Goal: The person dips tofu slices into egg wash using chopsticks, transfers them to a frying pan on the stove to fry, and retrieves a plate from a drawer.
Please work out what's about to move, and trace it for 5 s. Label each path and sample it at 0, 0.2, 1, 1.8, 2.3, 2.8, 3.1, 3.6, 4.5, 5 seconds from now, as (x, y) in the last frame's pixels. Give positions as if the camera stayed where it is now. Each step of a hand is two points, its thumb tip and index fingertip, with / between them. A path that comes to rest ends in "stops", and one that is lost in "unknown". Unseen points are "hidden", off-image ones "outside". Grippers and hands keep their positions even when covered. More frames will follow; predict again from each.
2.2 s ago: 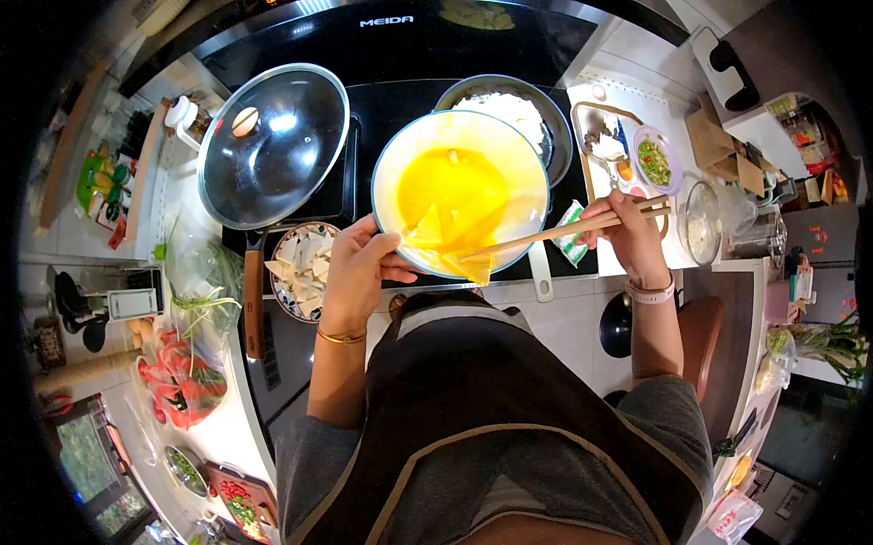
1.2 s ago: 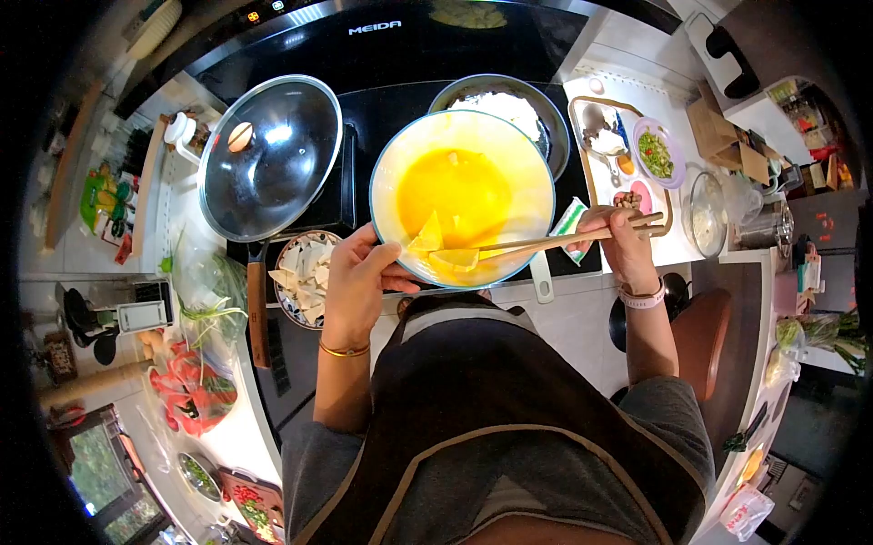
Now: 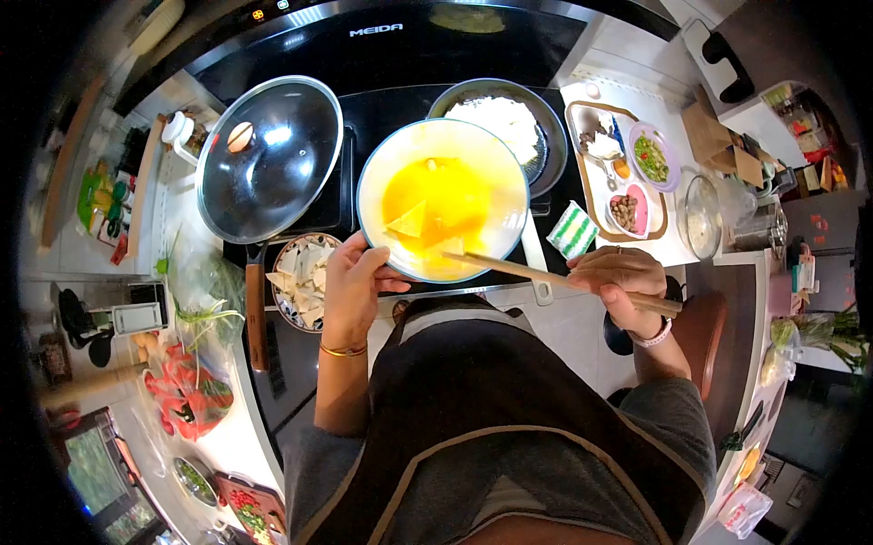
white bowl with blue rim: (443, 200) (435, 195) (416, 200) (444, 202) (448, 200) (448, 196) (450, 194) (454, 197) (436, 204) (416, 255)
pair of wooden chopsticks: (562, 279) (570, 271) (568, 191) (527, 229) (521, 232) (526, 257) (534, 261) (540, 246) (596, 205) (569, 140)
egg-coated tofu slice: (446, 251) (463, 235) (520, 160) hidden hidden hidden hidden hidden hidden hidden
egg-coated tofu slice: (408, 221) (408, 221) (408, 221) (408, 221) (415, 245) (420, 255) (422, 259) (439, 257) (503, 171) (515, 122)
left hand: (385, 245)/(396, 230) (380, 243)/(390, 226) (368, 248)/(373, 235) (392, 244)/(402, 230) (394, 242)/(404, 228) (392, 236)/(401, 224) (394, 235)/(403, 221) (396, 239)/(407, 224) (386, 251)/(396, 238) (381, 302)/(385, 288)
right hand: (598, 295)/(578, 279) (597, 278)/(579, 271) (574, 186)/(564, 185) (559, 215)/(530, 224) (568, 210)/(533, 221) (577, 237)/(543, 249) (575, 260)/(549, 258) (590, 224)/(557, 236) (642, 200)/(608, 197) (572, 129)/(557, 130)

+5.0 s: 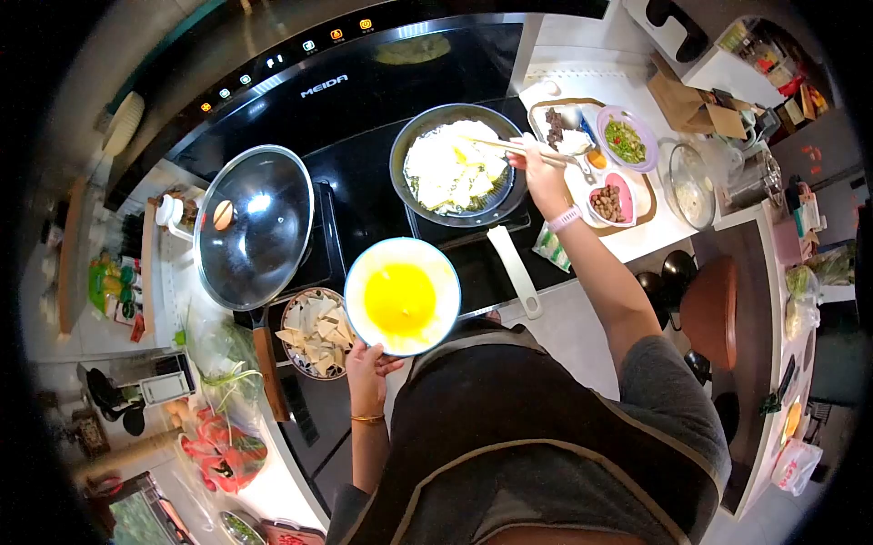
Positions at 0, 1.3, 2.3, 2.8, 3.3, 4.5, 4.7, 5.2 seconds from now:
pair of wooden chopsticks: (525, 150) (507, 140) (521, 189) (443, 257) (471, 290) (480, 284) (475, 290) (480, 295)
triangular tofu slice: hidden hidden hidden hidden hidden hidden (327, 299) (405, 288)
triangular tofu slice: hidden hidden hidden hidden hidden hidden (323, 293) (397, 275)
left hand: (378, 344)/(380, 331) (385, 329)/(387, 321) (394, 413)/(394, 417) (327, 339)/(325, 330) (323, 336)/(320, 326) (306, 310)/(303, 296) (327, 302)/(322, 294) (394, 281)/(389, 280)
right hand: (526, 139)/(512, 143) (499, 133)/(490, 137) (500, 177)/(496, 178) (452, 254)/(450, 252) (480, 288)/(475, 284) (486, 280)/(482, 278) (479, 284)/(476, 282) (487, 292)/(484, 290)

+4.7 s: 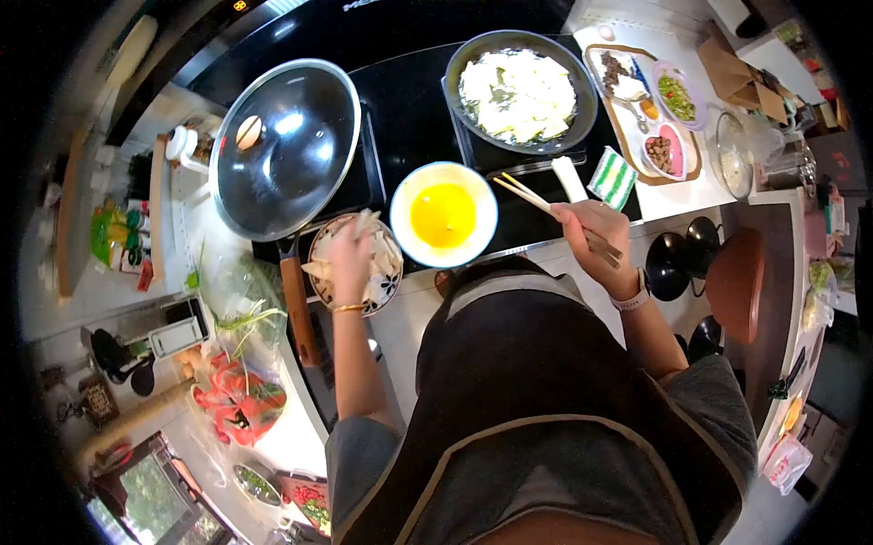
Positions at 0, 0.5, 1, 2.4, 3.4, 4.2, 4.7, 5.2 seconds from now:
pair of wooden chopsticks: (558, 217) (562, 223) (567, 225) (477, 232) (521, 225) (521, 218) (514, 225) (532, 224)
triangular tofu slice: (368, 225) (455, 215) (451, 214) (437, 221) hidden hidden hidden hidden
triangular tofu slice: (363, 218) (445, 201) (436, 193) stops
triangular tofu slice: hidden hidden hidden hidden hidden hidden (383, 255) (410, 238)
left hand: (368, 229)/(362, 219) (443, 208)/(437, 207) (415, 205)/(411, 189) (359, 279)/(354, 264) (458, 225)/(450, 222) (378, 253)/(367, 241) (388, 265)/(377, 249) (409, 236)/(402, 229)
right hand: (564, 210)/(559, 208) (571, 220)/(566, 217) (572, 221)/(567, 218) (481, 224)/(477, 226) (524, 218)/(522, 221) (531, 211)/(526, 213) (519, 222)/(518, 222) (533, 220)/(533, 220)

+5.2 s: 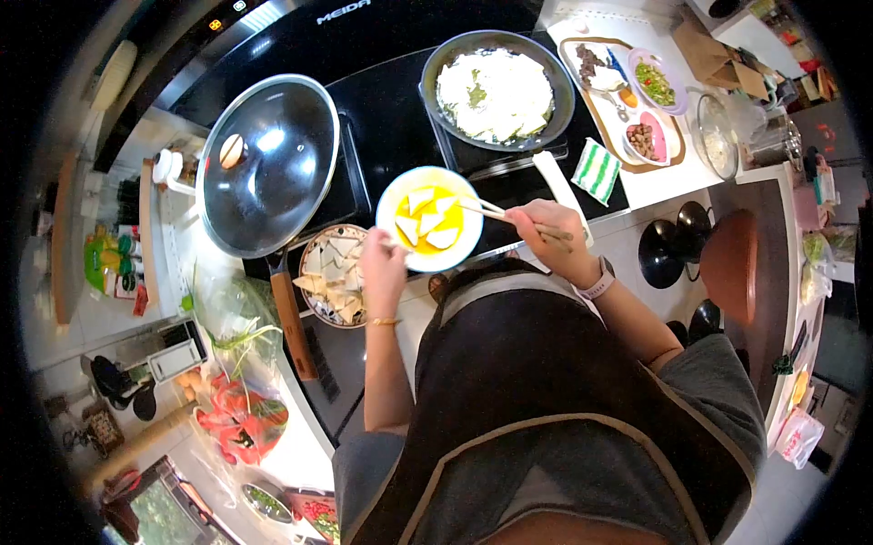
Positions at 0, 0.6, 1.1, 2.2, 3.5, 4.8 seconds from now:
pair of wooden chopsticks: (516, 221) (542, 221) (474, 224) (474, 286) (472, 253) (446, 230)
triangular tofu slice: (397, 245) (424, 217) hidden hidden hidden hidden
left hand: (396, 243)/(388, 237) (420, 218)/(411, 208) (408, 226)/(409, 217) (516, 236)/(521, 236) (519, 232)/(525, 236) (350, 311)/(345, 311)
right hand: (516, 217)/(516, 217) (546, 212)/(543, 215) (481, 224)/(479, 224) (483, 287)/(478, 279) (476, 248)/(474, 245) (454, 220)/(449, 221)

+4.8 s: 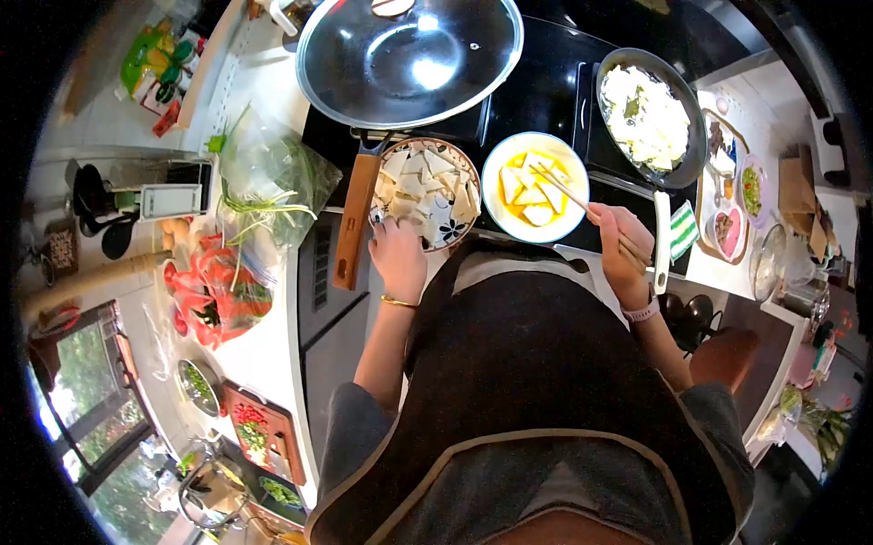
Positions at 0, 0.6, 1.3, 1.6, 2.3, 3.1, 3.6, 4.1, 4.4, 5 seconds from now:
pair of wooden chopsticks: (591, 214) (635, 234) (577, 240) (569, 225) (572, 244) (572, 241) (607, 222) (580, 219) (579, 216) (568, 218)
triangular tofu slice: (379, 218) (519, 181) hidden hidden hidden hidden hidden hidden hidden hidden
left hand: (416, 234)/(411, 231) (518, 214)/(524, 211) (435, 245)/(432, 236) (409, 225)/(403, 211) (436, 197)/(436, 188) (482, 234)/(485, 224) (459, 299)/(460, 301) (454, 291)/(445, 300) (428, 300)/(428, 308) (432, 304)/(433, 307)
right hand: (606, 211)/(595, 208) (648, 238)/(639, 233) (579, 245)/(575, 240) (575, 230)/(572, 224) (581, 250)/(575, 244) (576, 241)/(573, 234) (613, 225)/(608, 221) (587, 225)/(582, 219) (586, 221)/(581, 216) (574, 222)/(571, 217)

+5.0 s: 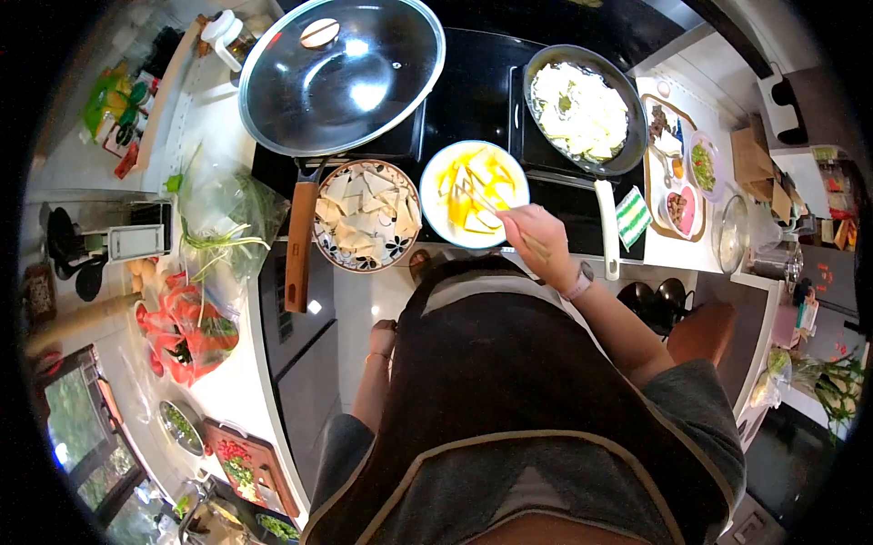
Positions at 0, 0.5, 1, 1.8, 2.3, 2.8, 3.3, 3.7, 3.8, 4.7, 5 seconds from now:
pair of wooden chopsticks: (502, 218) (531, 216) (523, 219) (540, 206) (540, 230) (558, 227) (520, 241) (528, 242) (521, 237) (542, 231) (538, 255)
left hand: (394, 322)/(395, 325) (391, 337)/(390, 343) (391, 322)/(394, 325) stops
right hand: (508, 221)/(505, 216) (540, 214)/(532, 213) (529, 221)/(525, 213) (553, 199)/(535, 200) (544, 234)/(540, 226) (588, 226)/(565, 227) (523, 250)/(517, 239) (528, 249)/(526, 238) (519, 247)/(515, 234) (544, 229)/(537, 226) (542, 265)/(540, 258)

